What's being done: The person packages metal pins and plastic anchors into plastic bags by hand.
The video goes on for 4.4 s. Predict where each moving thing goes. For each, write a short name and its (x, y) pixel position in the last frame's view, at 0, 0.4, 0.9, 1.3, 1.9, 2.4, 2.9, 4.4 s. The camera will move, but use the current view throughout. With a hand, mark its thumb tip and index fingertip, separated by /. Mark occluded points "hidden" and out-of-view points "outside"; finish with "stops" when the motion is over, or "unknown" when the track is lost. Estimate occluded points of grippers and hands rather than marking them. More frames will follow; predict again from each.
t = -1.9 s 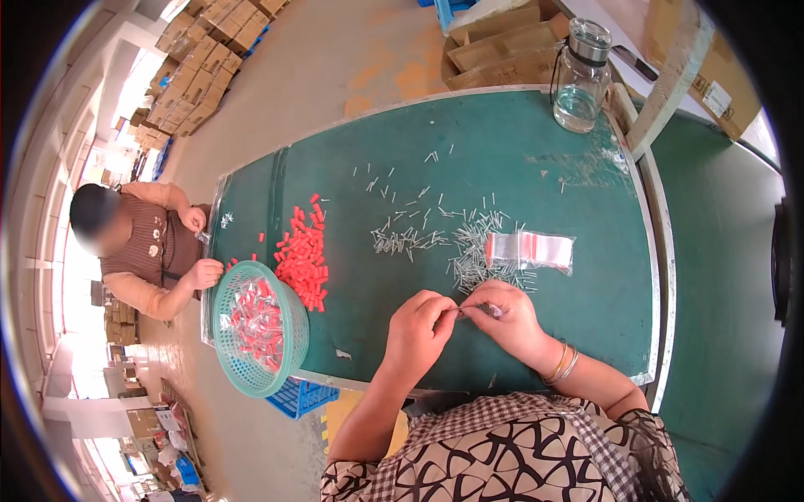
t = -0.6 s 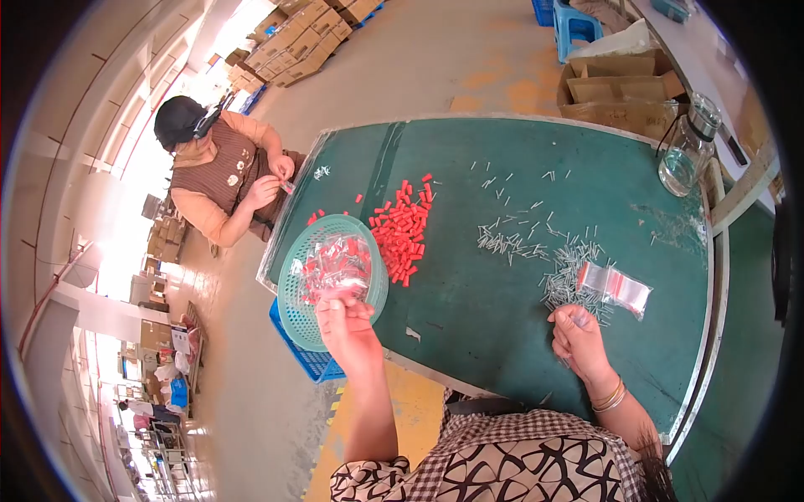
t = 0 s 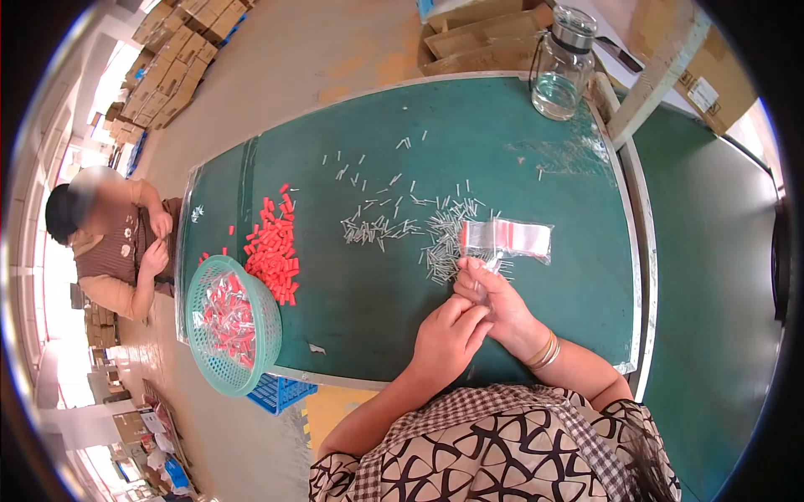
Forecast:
small clear zip bag: (479, 296) (482, 310) (422, 294) (426, 296) (430, 317) (433, 318) (433, 310) (423, 302)
bunch of empty zip bags: (487, 266) (487, 266) (466, 311) (455, 328) (464, 307) (461, 309) (467, 300) (466, 301)
left hand: (487, 328)/(484, 306) (464, 321)/(463, 311) (404, 299)/(406, 297) (420, 303)/(416, 294) (423, 310)/(424, 304) (428, 312)/(428, 304) (420, 311)/(420, 303) (415, 299)/(408, 280)
right hand: (474, 260)/(459, 265) (474, 257)/(462, 259) (435, 322)/(437, 298) (440, 314)/(432, 300) (439, 308)/(438, 306) (435, 311)/(448, 312) (439, 304)/(439, 310) (443, 305)/(444, 307)

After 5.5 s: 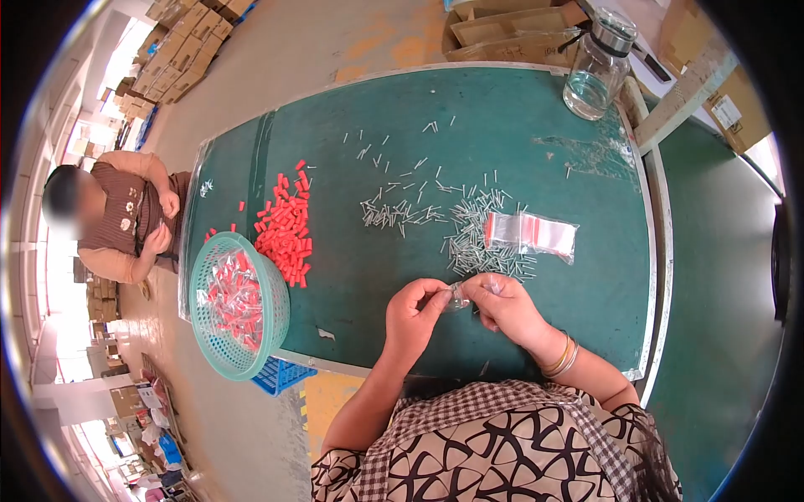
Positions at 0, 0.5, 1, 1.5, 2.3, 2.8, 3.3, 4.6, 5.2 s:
small clear zip bag: (457, 296) (456, 297) (452, 298) (454, 284) (452, 293) (436, 315) (451, 320) (456, 313) (457, 310)
bunch of empty zip bags: (494, 287) (493, 289) (492, 294) (486, 309) (482, 312) (464, 335) (473, 323) (476, 311) (476, 310)
left hand: (446, 293)/(446, 292) (444, 293)/(443, 292) (442, 291)/(438, 285) (447, 298)/(449, 294) (438, 301)/(437, 302) (435, 316)/(433, 313) (433, 324)/(436, 315) (366, 222)/(360, 215) (362, 223)/(357, 219)
right hand: (466, 286)/(462, 299) (464, 290)/(459, 300) (463, 297)/(463, 294) (464, 305)/(471, 304) (466, 308)/(473, 307) (449, 336)/(437, 310) (446, 336)/(444, 307) (447, 331)/(444, 307) (447, 327)/(446, 304)

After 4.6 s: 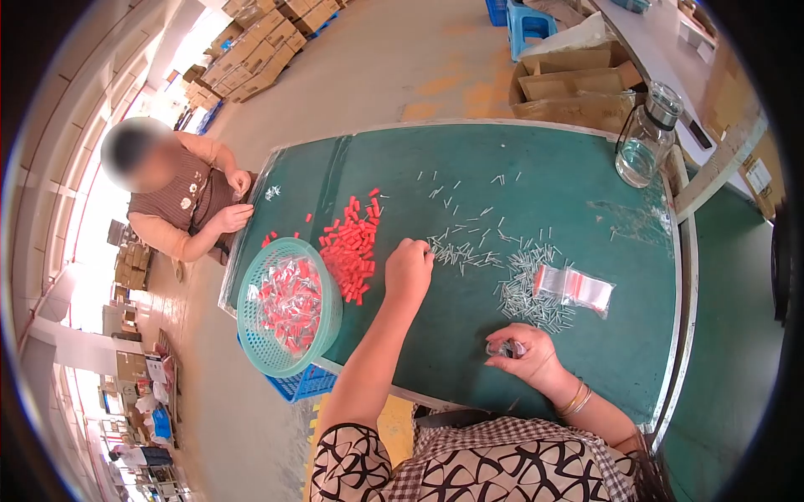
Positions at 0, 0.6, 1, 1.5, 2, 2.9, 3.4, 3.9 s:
pinch of metal pins: (432, 252) (428, 252) (421, 257) (492, 342) hidden hidden hidden hidden
left hand: (430, 256)/(425, 249) (425, 256)/(421, 252) (420, 259)/(419, 256) (488, 348)/(493, 336) (448, 348)/(446, 347) (464, 362)/(461, 366) (464, 365)/(458, 372) (458, 369)/(454, 375)
right hand: (489, 364)/(490, 342) (489, 360)/(492, 339) (488, 358)/(492, 337) (487, 359)/(492, 335) (510, 345)/(506, 317) (485, 326)/(475, 313) (482, 330)/(473, 318) (490, 343)/(479, 334)

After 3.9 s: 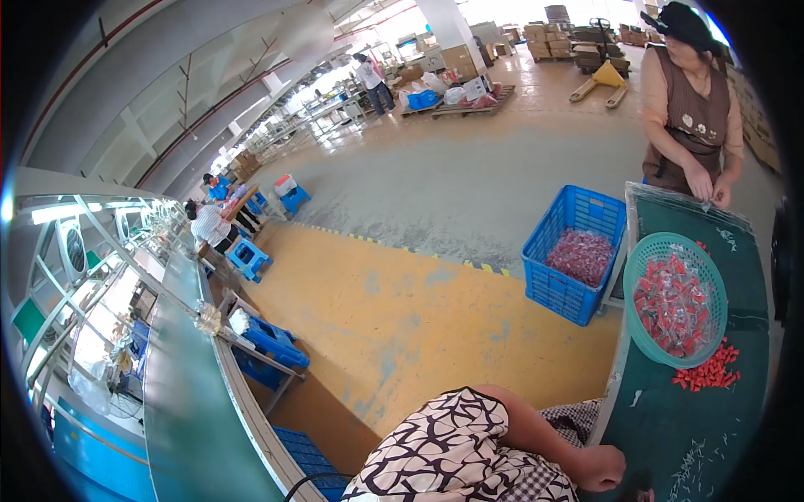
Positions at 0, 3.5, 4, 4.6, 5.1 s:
left hand: (609, 486)/(604, 483) (680, 430)/(682, 424) (675, 430)/(678, 425) (674, 431)/(679, 427) (668, 437)/(671, 433)
right hand: outside outside stops

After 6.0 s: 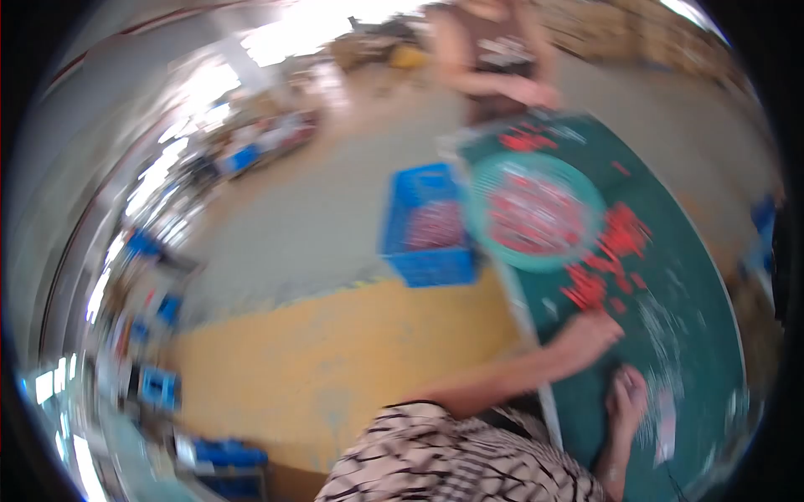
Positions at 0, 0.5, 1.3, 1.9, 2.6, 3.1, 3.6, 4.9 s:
bunch of empty zip bags: hidden (629, 396) (654, 386) (632, 394) (627, 395) stops
small handful of red plastic anchors: (622, 338) (626, 377) (630, 389) (626, 382) (616, 381) (609, 381) (610, 380) hidden
left hand: (610, 341)/(613, 333) (619, 376)/(629, 371) (633, 363)/(652, 355) (610, 385)/(627, 380) (610, 380)/(621, 375) (604, 377)/(611, 372) (605, 374)/(608, 372) (605, 381)/(608, 377)
right hand: (617, 383)/(625, 368) (608, 387)/(620, 369) (644, 381)/(638, 363) (614, 387)/(624, 364) (612, 383)/(615, 374) (613, 384)/(612, 382) stops

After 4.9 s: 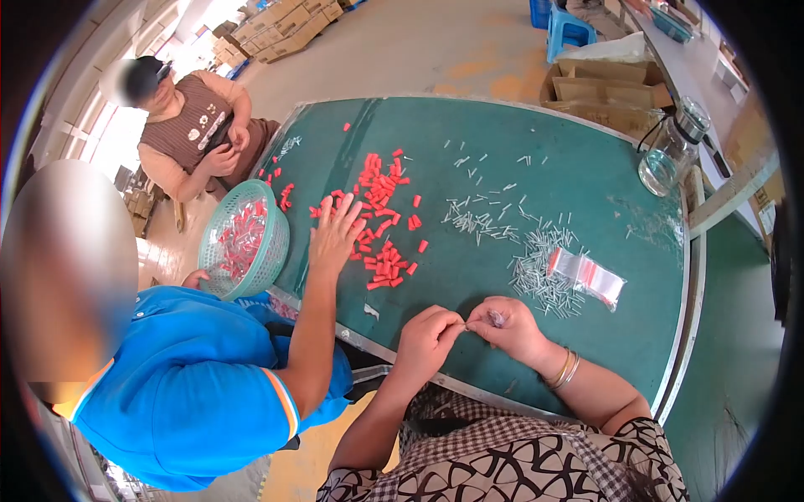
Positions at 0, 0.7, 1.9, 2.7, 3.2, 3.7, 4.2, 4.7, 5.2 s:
small clear zip bag: (466, 326) (338, 231) hidden hidden hidden hidden hidden hidden hidden
small clear zip bag: hidden hidden (496, 318) (483, 320) (502, 334) (501, 323) stops
bunch of empty zip bags: (498, 319) (503, 309) (517, 283) (584, 311) (524, 347) (524, 326) (526, 331) (531, 323) (531, 324)
pile of red plastic anchors: (379, 216) (379, 216) (379, 216) (379, 216) (379, 216) (378, 216) (389, 219) (404, 221) (412, 226)
left hand: (462, 328)/(460, 324) (320, 249)/(320, 252) (477, 315)/(481, 311) (465, 325)/(467, 323) (433, 314)/(425, 292) (367, 233)/(338, 218) (346, 154)/(329, 147) (401, 180)/(389, 174) (368, 202)/(358, 195)
right hand: (471, 327)/(472, 326) (479, 306)/(474, 312) (507, 274)/(490, 284) (555, 304)/(558, 290) (504, 340)/(495, 333) (507, 327)/(508, 311) (509, 329)/(505, 317) (513, 322)/(513, 306) (515, 320)/(513, 311)

